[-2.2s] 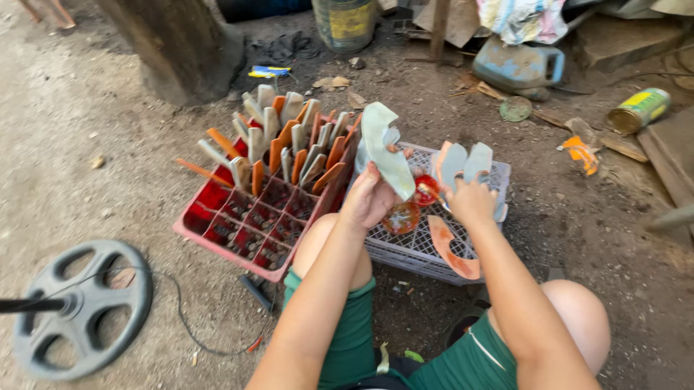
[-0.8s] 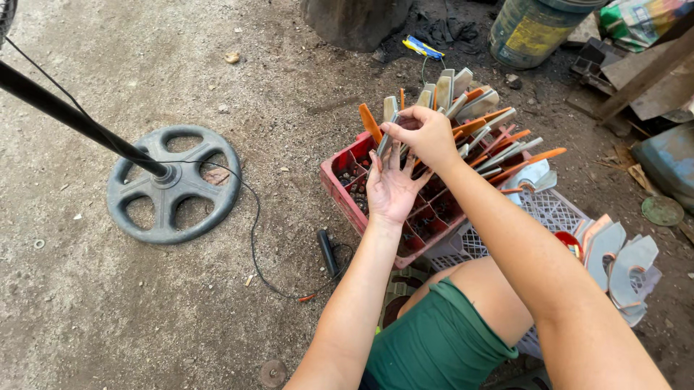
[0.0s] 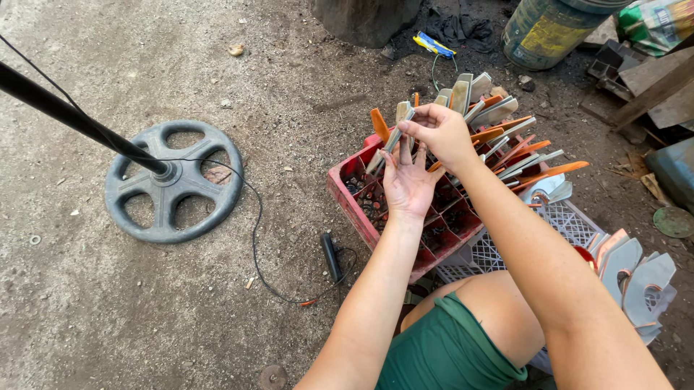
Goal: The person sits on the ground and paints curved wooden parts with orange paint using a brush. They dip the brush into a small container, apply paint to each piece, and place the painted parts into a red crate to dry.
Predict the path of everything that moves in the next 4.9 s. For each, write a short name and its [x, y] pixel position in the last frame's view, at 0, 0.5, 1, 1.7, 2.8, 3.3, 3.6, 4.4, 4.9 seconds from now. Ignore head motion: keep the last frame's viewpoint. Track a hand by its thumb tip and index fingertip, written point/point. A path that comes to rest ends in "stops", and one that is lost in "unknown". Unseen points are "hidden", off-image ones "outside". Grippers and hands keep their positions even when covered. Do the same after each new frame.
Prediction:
grey curved wooden piece: [393, 139] [385, 139] [383, 149] [385, 156] hidden [372, 152] stops
pale orange curved wooden piece: [575, 348] [575, 348] [575, 348] [575, 348] [575, 348] [575, 348] [575, 348] [558, 377] [624, 272]
left hand: [381, 154]/[402, 136] [389, 191]/[383, 174] [375, 160]/[363, 143] [387, 128]/[383, 123] [458, 107]/[464, 81] [650, 334]/[648, 313] [567, 378]/[560, 372] [540, 385]/[535, 374] [591, 272]/[584, 261]
right hand: [403, 126]/[407, 116] [391, 131]/[391, 115] [382, 140]/[378, 121] [389, 139]/[390, 116] [619, 241]/[624, 225] [643, 337]/[653, 334] [602, 326]/[612, 326] [603, 334]/[608, 325] [597, 329]/[612, 318]

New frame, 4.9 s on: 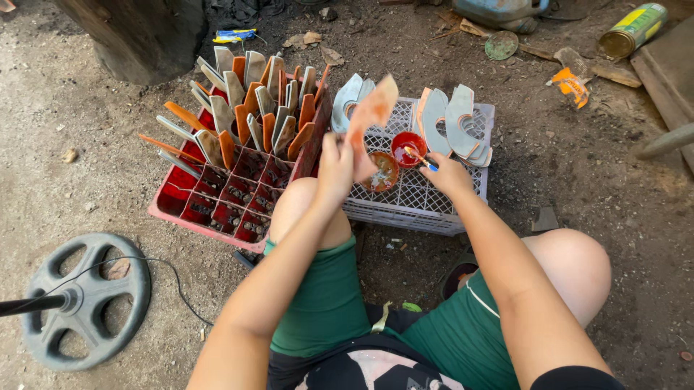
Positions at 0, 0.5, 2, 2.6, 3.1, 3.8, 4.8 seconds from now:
pale orange curved wooden piece: [363, 125] [368, 110] [398, 99] [395, 101] [399, 100] [386, 98] [365, 89]
blue-handled paintbrush: [422, 159] [425, 158] [426, 161] [426, 163] [430, 163] [459, 147] [414, 150]
left hand: [346, 141]/[344, 136] [355, 124]/[354, 121] [394, 130]/[385, 105] [396, 135]/[382, 108] [389, 133]/[388, 111] [386, 129]/[376, 106] [374, 134]/[356, 97]
right hand: [420, 172]/[430, 156] [417, 169]/[431, 155] [419, 171]/[436, 158] [426, 169]/[432, 166] [432, 168]/[436, 163] [459, 158]/[463, 155] [411, 153]/[415, 146]

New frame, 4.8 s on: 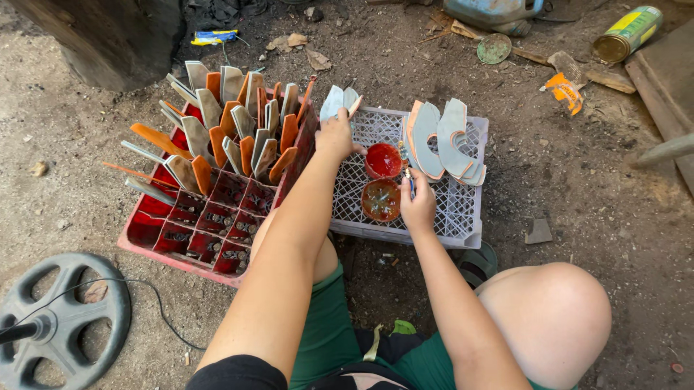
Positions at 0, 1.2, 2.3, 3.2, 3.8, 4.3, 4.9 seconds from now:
pale orange curved wooden piece: [354, 108] [364, 99] [361, 94] [349, 46] [366, 130] [364, 149] [347, 153]
blue-handled paintbrush: [408, 173] [404, 150] [402, 151] [406, 154] [409, 162] [416, 162] [432, 163]
small red cup: [383, 161] [383, 161] [388, 161] [392, 162] [390, 167] [397, 170] [389, 178]
left hand: [365, 155]/[343, 116] [354, 147]/[352, 108] [368, 145]/[349, 104] [361, 84]/[335, 66] [370, 175]/[354, 144] [371, 187]/[356, 158] [368, 183]/[340, 159]
right hand: [404, 180]/[409, 172] [393, 162]/[408, 147] [376, 177]/[409, 158] [382, 181]/[412, 158] [378, 184]/[416, 162] [387, 188]/[422, 166] [416, 174]/[430, 164]

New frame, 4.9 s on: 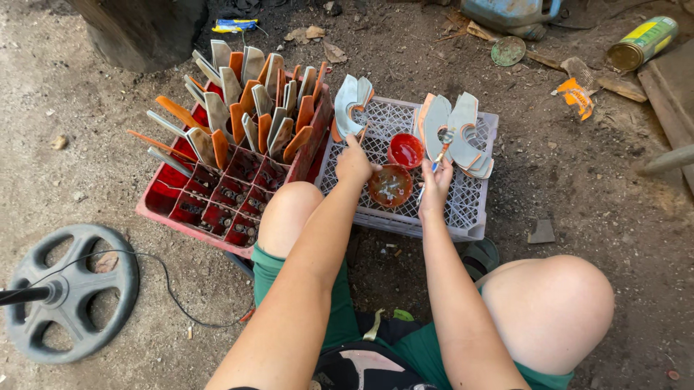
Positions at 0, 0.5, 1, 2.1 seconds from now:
pale orange curved wooden piece: [361, 139] [351, 157] [343, 173] [341, 171]
blue-handled paintbrush: [441, 154] [440, 157] [441, 156] [402, 214]
small orange bowl: [390, 185] [389, 195] [388, 200] [386, 204]
left hand: [379, 169]/[354, 144] [377, 180]/[342, 166] [370, 190]/[337, 186] [370, 188]/[338, 187]
right hand: [426, 163]/[439, 155] [424, 167]/[439, 160] [425, 167]/[439, 158] [369, 224]/[407, 209]

